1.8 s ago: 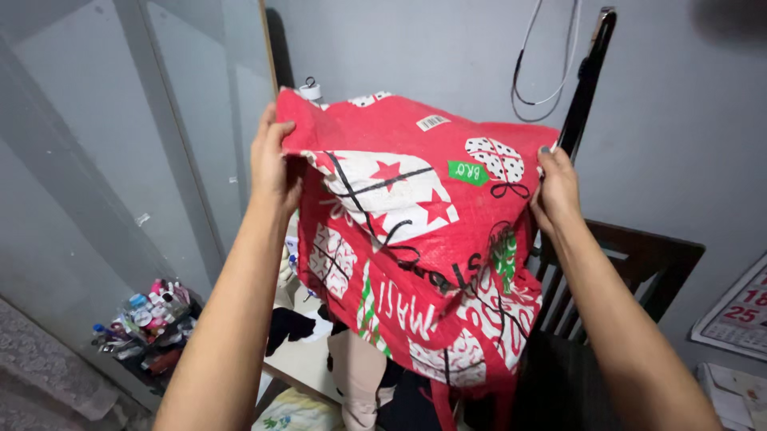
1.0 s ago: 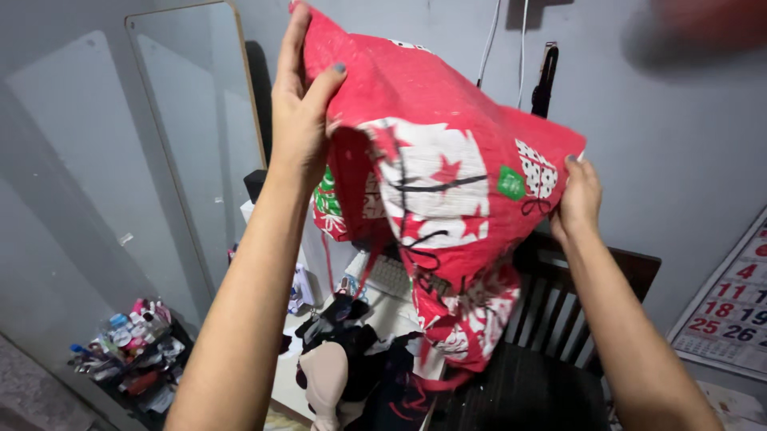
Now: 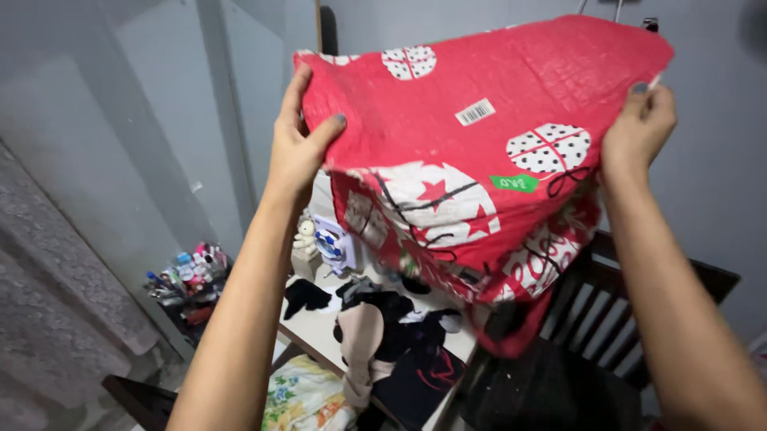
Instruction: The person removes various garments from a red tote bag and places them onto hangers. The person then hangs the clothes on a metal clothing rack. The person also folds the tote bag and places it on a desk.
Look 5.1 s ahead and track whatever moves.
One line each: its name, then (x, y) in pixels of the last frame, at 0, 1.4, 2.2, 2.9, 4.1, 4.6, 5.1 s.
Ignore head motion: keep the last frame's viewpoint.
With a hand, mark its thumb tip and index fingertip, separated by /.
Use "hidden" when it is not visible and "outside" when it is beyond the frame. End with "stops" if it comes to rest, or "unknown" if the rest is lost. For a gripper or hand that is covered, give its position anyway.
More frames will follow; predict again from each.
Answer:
red Christmas tote bag: (473, 162) (475, 207) (423, 140) (349, 139) (423, 171) (108, 233) outside
left hand: (341, 122)/(309, 67) (351, 215)/(344, 211) (446, 295)/(408, 269) (423, 318)/(410, 316) (268, 251)/(271, 246) (74, 232)/(74, 207) outside
right hand: (638, 89)/(629, 94) (564, 148)/(550, 137) (551, 39)/(527, 21) (501, 5)/outside (474, 77)/(454, 66) (177, 51)/(153, 55) (3, 289)/outside

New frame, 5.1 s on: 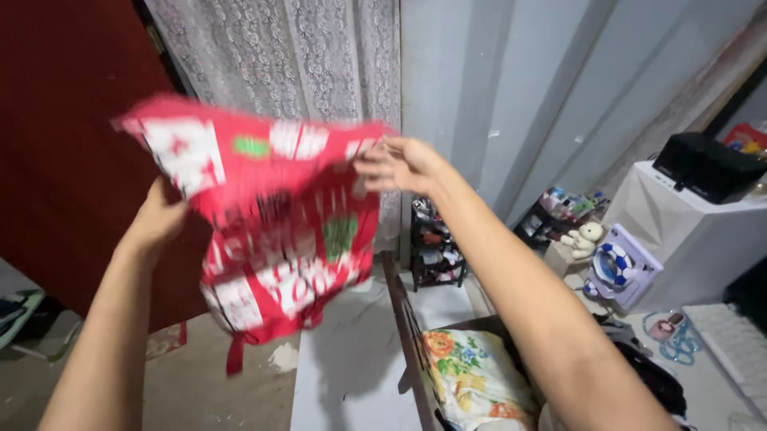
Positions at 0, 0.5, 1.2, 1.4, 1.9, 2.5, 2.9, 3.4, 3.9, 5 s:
red Christmas tote bag: (276, 221) (308, 316) (308, 316) (308, 316) (308, 316) (308, 316) (308, 316) (308, 316) (308, 316) hidden
plain black garment: (533, 270) (533, 270) (533, 270) (533, 270) (525, 258) (589, 267) (600, 294) (504, 258) (389, 226) (403, 292)
left hand: (193, 191)/(175, 172) (359, 172)/(358, 167) (519, 307)/(515, 283) (513, 321)/(517, 289) (513, 281)/(510, 261) (575, 242)/(574, 234) (573, 265)/(575, 249) (512, 234)/(509, 224) (325, 227)/(333, 211) (546, 354)/(554, 340)
right hand: (388, 137)/(375, 140) (511, 166)/(497, 171) (642, 349)/(655, 333) (586, 370)/(605, 344) (589, 354)/(602, 335) (613, 314)/(646, 305) (642, 296)/(626, 288) (517, 263)/(520, 263) (441, 228)/(444, 224) (587, 375)/(592, 372)

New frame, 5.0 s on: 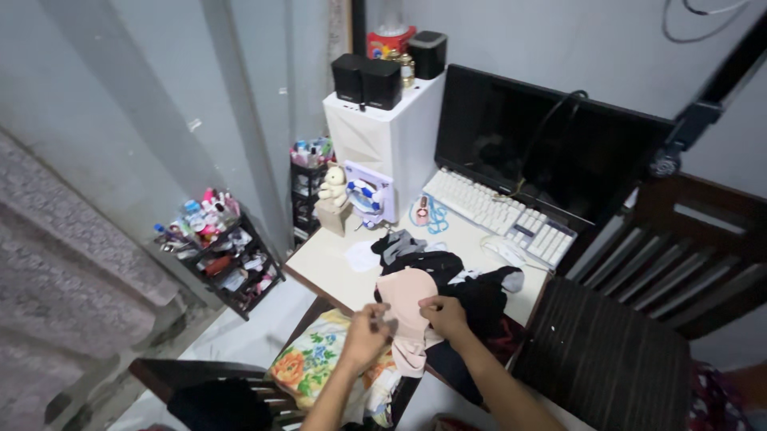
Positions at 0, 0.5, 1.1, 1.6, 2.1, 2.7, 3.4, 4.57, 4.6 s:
beige bra: (407, 311) (387, 314) (379, 272) (437, 152) (553, 103) outside hidden hidden hidden
left hand: (387, 327)/(384, 308) (418, 310)/(383, 309) (367, 273)/(371, 275) (419, 121)/(425, 115) (535, 14)/outside outside unknown
right hand: (424, 309)/(426, 303) (435, 270)/(435, 262) (475, 277)/(476, 268) (442, 291)/(446, 254) (583, 217)/(549, 222) outside unknown

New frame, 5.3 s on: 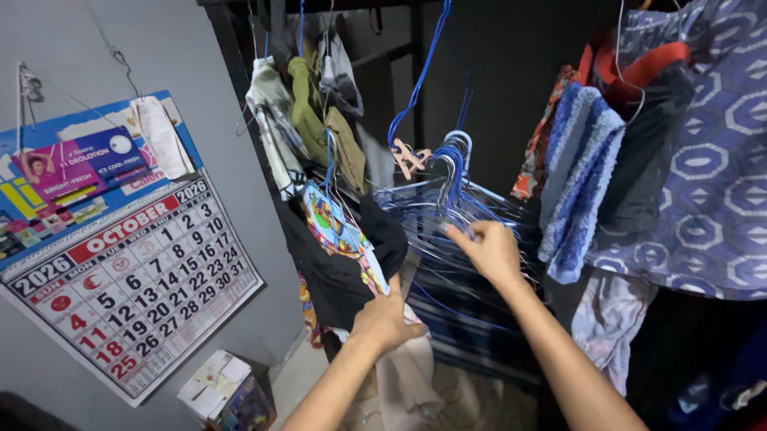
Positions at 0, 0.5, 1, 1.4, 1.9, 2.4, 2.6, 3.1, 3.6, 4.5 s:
beige bra: (405, 377) (386, 386) (387, 384) (396, 376) (379, 382) outside outside outside outside outside
blue wire hanger: (449, 245) (445, 228) (499, 270) (506, 273) (427, 252) (167, 396) outside outside outside outside
black and colorful shorts on hangers: (345, 251) (337, 253) (342, 249) (344, 252) (349, 274) stops
left hand: (423, 333)/(387, 268) (404, 338)/(370, 278) (403, 333)/(371, 274) (407, 337)/(383, 275) (353, 359)/(375, 362) outside/(133, 403) outside outside outside outside
right hand: (446, 231)/(475, 249) (440, 192)/(451, 207) (521, 212)/(512, 233) (533, 218)/(516, 236) (472, 226)/(447, 246) (213, 320)/(209, 347) (142, 388)/(138, 420) outside outside outside

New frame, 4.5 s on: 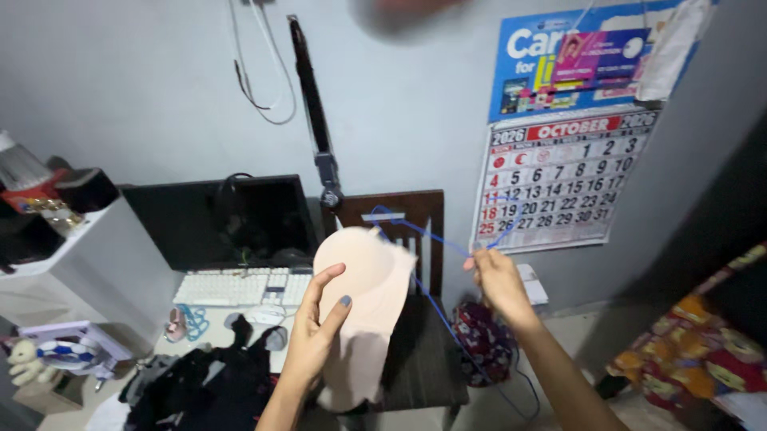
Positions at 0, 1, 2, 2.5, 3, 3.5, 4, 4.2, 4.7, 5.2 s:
beige bra: (360, 305) (307, 376) (368, 307) (356, 344) (276, 357) outside outside outside outside outside
blue wire hanger: (455, 275) (315, 285) (362, 195) (353, 254) (232, 289) (50, 398) (14, 417) outside outside outside
black sock with gray toe and purple mark: (268, 344) (268, 344) (268, 344) (268, 344) (268, 344) (268, 344) (268, 344) (265, 347) (183, 329) (99, 393)
left hand: (347, 301)/(341, 267) (277, 317)/(258, 307) (344, 306)/(358, 307) (351, 281)/(342, 294) (203, 282)/(193, 272) (34, 369)/(38, 395) outside/(13, 411) outside outside outside
right hand: (482, 251)/(471, 267) (307, 241)/(329, 270) (360, 150)/(379, 182) (354, 211)/(374, 240) (225, 288)/(227, 288) (269, 276)/(275, 278) (281, 343)/(280, 347) (289, 324)/(286, 331) (251, 300)/(241, 295) (190, 342)/(164, 335)

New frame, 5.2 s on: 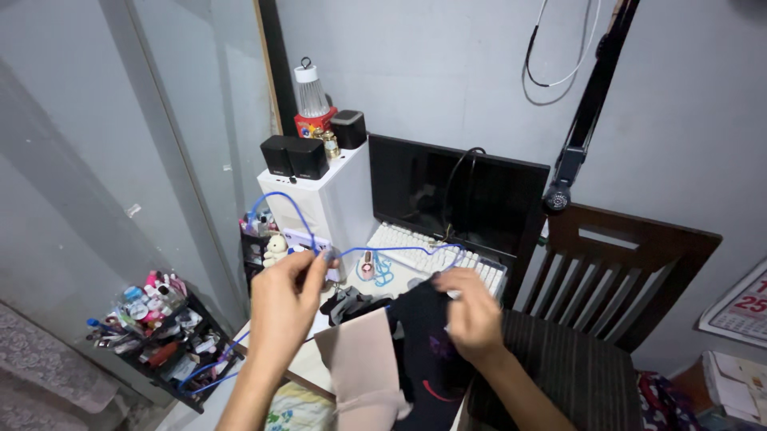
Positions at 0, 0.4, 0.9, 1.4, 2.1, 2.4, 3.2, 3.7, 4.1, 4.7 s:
beige bra: (363, 369) (353, 360) (307, 378) (304, 374) (333, 339) (356, 334) (388, 312) (282, 369) (242, 374) (259, 380)
blue wire hanger: (330, 275) (313, 277) (258, 300) (254, 304) (312, 258) (343, 238) (364, 239) (251, 280) (193, 297) (207, 297)
black sock with gray toe and purple mark: (422, 317) (412, 294) (360, 295) (375, 304) (390, 255) (402, 249) (438, 255) (343, 296) (293, 288) (314, 296)
black sock with gray toe: (421, 303) (421, 303) (421, 303) (412, 340) (433, 306) (419, 304) (323, 384) (197, 415) (185, 416) (169, 417)
left hand: (326, 255)/(326, 264) (310, 260)/(307, 272) (254, 282)/(258, 290) (249, 292)/(257, 300) (304, 242)/(310, 247) (342, 228)/(345, 245) (355, 231)/(363, 248) (243, 266)/(247, 280) (186, 282)/(188, 313) (201, 278)/(206, 305)
right hand: (460, 299)/(443, 282) (435, 280)/(432, 288) (423, 284)/(418, 295) (410, 343)/(415, 327) (462, 290)/(440, 291) (412, 298)/(412, 291) (345, 354)/(331, 330) (424, 338)/(418, 337) (361, 353)/(347, 348) (362, 353)/(358, 347)

